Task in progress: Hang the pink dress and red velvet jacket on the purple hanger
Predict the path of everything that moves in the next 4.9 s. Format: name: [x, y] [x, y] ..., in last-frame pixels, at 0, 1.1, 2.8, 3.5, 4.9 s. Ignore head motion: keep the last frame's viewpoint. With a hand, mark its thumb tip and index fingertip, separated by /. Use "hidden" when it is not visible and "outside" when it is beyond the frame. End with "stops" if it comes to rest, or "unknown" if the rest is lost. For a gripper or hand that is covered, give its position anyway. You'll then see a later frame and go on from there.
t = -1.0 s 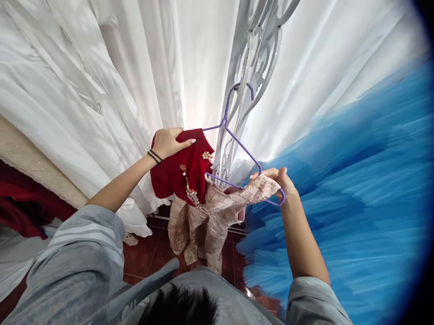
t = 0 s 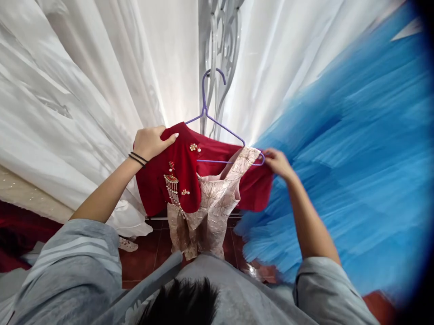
pink patterned dress: [209, 212] [201, 230] stops
red velvet jacket: [186, 172] [203, 172] [209, 164] [210, 167] [205, 164]
purple hanger: [207, 129] [209, 111] stops
left hand: [176, 136]/[162, 142] [178, 142]/[173, 146] [215, 174]/[212, 172] [213, 155]/[203, 161] [194, 144]/[188, 135]
right hand: [256, 154]/[259, 158] [205, 172]/[216, 153] [266, 160]/[269, 167] unknown

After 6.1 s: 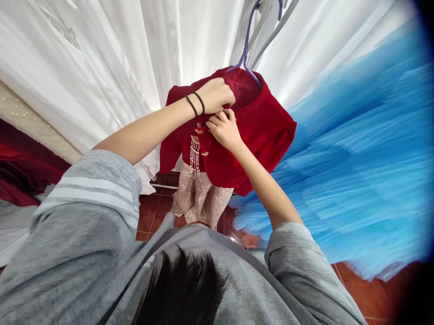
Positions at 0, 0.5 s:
left hand: [225, 111]/[227, 113] [181, 112]/[176, 87]
right hand: [209, 124]/[203, 125] [240, 138]/[246, 122]

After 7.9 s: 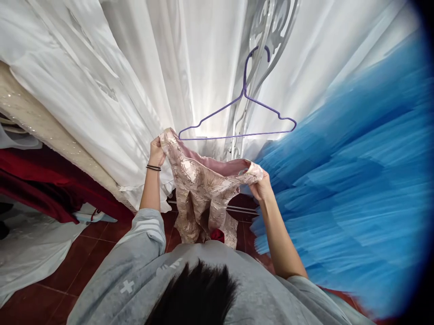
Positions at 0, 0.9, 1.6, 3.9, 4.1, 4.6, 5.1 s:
pink patterned dress: [205, 188] [235, 179] [231, 180] [223, 177] stops
red velvet jacket: [217, 236] [217, 236] [217, 236] [210, 230] [215, 223] [251, 225] [256, 203]
left hand: [174, 142]/[170, 137] [193, 129]/[186, 134] [189, 131]/[188, 131] [205, 231]/[206, 217] [202, 217]/[204, 213] [225, 248]/[227, 244] [203, 183]/[203, 185]
right hand: [246, 171]/[246, 164] [298, 140]/[299, 138] [288, 131]/[280, 123] [212, 223]/[215, 223] [224, 218]/[224, 213] [276, 195]/[270, 187] [310, 189]/[298, 180]

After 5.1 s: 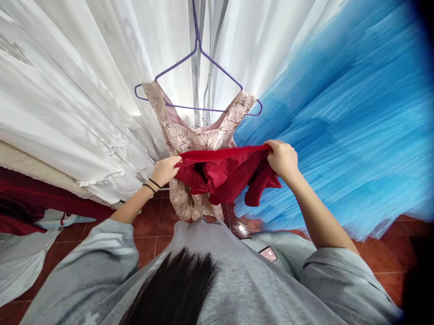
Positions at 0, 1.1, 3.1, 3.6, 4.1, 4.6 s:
pink patterned dress: [198, 142] [198, 142] [194, 156] [203, 166] [209, 167] [211, 178]
red velvet jacket: [227, 173] [185, 176] [129, 114] [163, 118] [163, 124] [183, 128]
purple hanger: [199, 65] [199, 65] [196, 75] stops
left hand: [174, 163]/[175, 165] [189, 144]/[188, 147] [143, 55]/[134, 67] [164, 68]/[157, 87] [161, 76]/[146, 91] [164, 79]/[152, 94]
right hand: [272, 153]/[263, 146] [198, 189]/[199, 152] [228, 112]/[221, 114] [237, 110]/[224, 120] unknown

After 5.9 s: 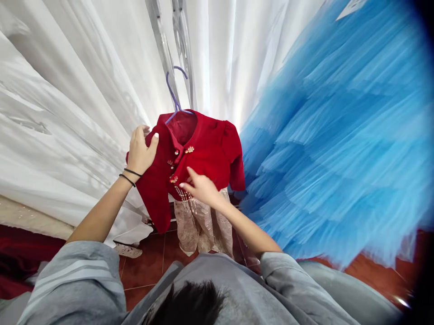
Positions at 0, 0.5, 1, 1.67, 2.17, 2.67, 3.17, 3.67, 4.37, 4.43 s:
left hand: [157, 136]/[154, 134] [203, 137]/[200, 143] [174, 162]/[180, 163] [189, 138]/[190, 140] [194, 142]/[192, 141] [191, 147]/[189, 145] [166, 150]/[179, 147] [189, 137]/[187, 137] [165, 147]/[154, 130] [169, 153]/[152, 137]
right hand: [186, 180]/[189, 163] [239, 143]/[239, 148] [211, 175]/[219, 158] [168, 176]/[167, 165] [188, 212]/[190, 202] [212, 197]/[216, 200] [199, 188]/[203, 181] [166, 159]/[173, 164] [185, 163]/[192, 144] [191, 162]/[198, 144]

